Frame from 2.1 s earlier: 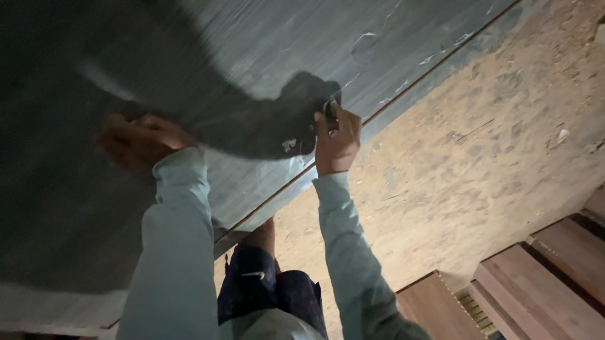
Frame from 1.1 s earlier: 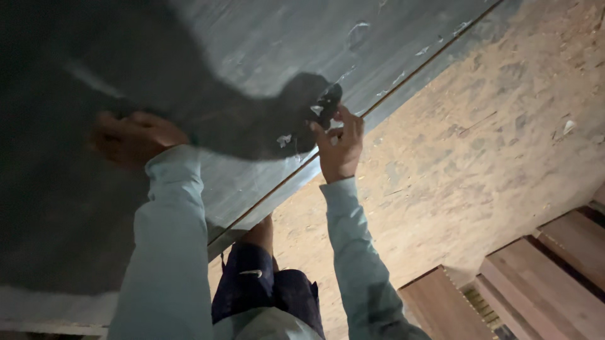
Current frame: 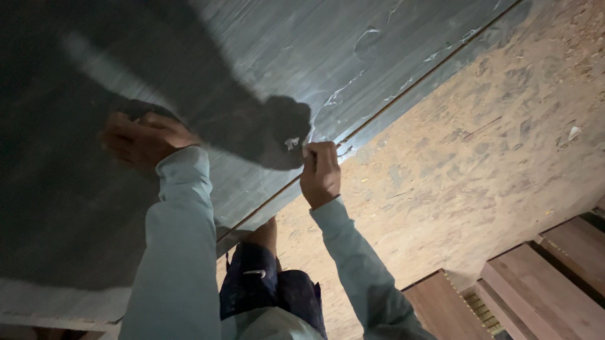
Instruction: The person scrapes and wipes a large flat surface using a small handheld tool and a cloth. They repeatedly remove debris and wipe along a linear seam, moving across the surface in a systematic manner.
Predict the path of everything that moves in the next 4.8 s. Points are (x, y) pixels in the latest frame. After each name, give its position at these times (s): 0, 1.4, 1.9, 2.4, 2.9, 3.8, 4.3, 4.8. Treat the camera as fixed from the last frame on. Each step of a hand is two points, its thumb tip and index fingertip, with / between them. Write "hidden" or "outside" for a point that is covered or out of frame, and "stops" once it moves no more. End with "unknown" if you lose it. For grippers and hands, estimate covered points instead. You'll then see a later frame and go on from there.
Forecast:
left hand: (141, 123)/(119, 115) (135, 122)/(121, 113) (144, 125)/(121, 120) (136, 125)/(120, 119) (134, 121)/(121, 119) (139, 123)/(119, 116) (139, 114)/(102, 119) (141, 114)/(101, 116)
right hand: (309, 151)/(308, 150) (351, 115)/(387, 117) (347, 111)/(386, 120) (341, 108)/(393, 125) (363, 82)/(418, 99) (334, 105)/(389, 111) (358, 94)/(395, 113) (365, 80)/(402, 112)

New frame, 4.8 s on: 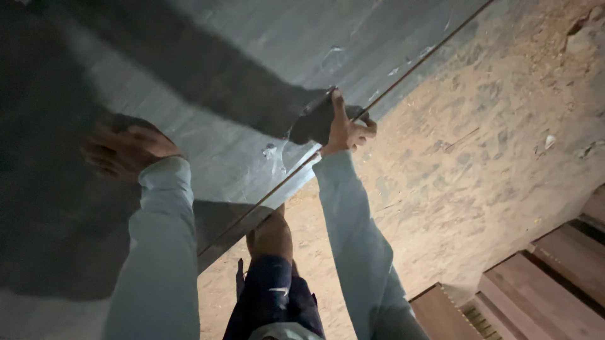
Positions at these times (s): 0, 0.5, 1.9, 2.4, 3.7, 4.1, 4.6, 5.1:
left hand: (128, 129)/(91, 132) (131, 136)/(111, 134) (343, 83)/(344, 74) (344, 79)/(341, 67) (343, 78)/(336, 66) (350, 77)/(338, 65) (349, 74)/(340, 68) (352, 69)/(341, 64)
right hand: (336, 93)/(373, 122) (333, 95)/(373, 121) (364, 95)/(391, 100) (365, 91)/(391, 98) (367, 92)/(393, 99) stops

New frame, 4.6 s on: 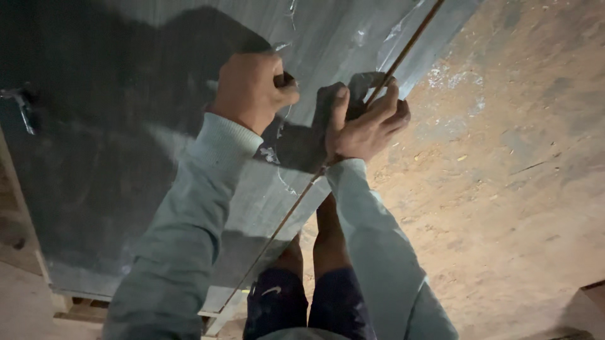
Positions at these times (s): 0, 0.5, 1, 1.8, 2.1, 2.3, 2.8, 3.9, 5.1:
clear plastic protective film: (279, 49) (279, 49) (279, 49) (279, 49) (279, 49) (279, 49) (279, 49) (279, 49) (273, 93)
left hand: (294, 84)/(275, 82) (297, 75)/(278, 75) (293, 79)/(277, 77) (294, 83)/(274, 78) (285, 82)/(270, 80) (291, 90)/(275, 77) (299, 84)/(288, 87) (282, 97)/(276, 97) (260, 95)/(255, 99)

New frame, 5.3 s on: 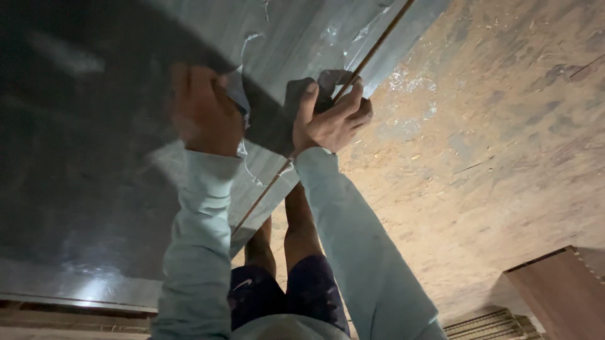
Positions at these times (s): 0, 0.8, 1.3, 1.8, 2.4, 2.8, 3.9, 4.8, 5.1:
clear plastic protective film: (236, 85) (199, 104) (181, 105) (170, 119) (166, 133) (172, 126) (158, 129) (192, 119) (171, 127)
left hand: (219, 80)/(215, 83) (240, 96)/(232, 100) (176, 78)/(167, 77) (247, 114)/(225, 113) (238, 113)/(227, 111) (225, 114)/(219, 113) (229, 117)/(224, 120) (245, 120)/(237, 122) (238, 127)/(221, 124)
right hand: (312, 87)/(363, 83) (311, 88)/(359, 84) (311, 89)/(361, 85) (309, 89)/(356, 86) stops

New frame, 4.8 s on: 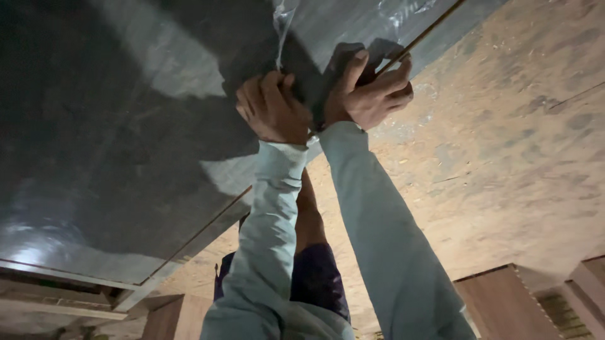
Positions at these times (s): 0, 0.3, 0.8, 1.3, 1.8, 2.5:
clear plastic protective film: (283, 32) (279, 32) (271, 44) (278, 34) (278, 31) (281, 21)
left hand: (288, 73)/(277, 75) (282, 78)/(262, 72) (247, 69)/(246, 67) (261, 71)/(260, 65) (273, 67)/(260, 56) (256, 66)/(254, 56)

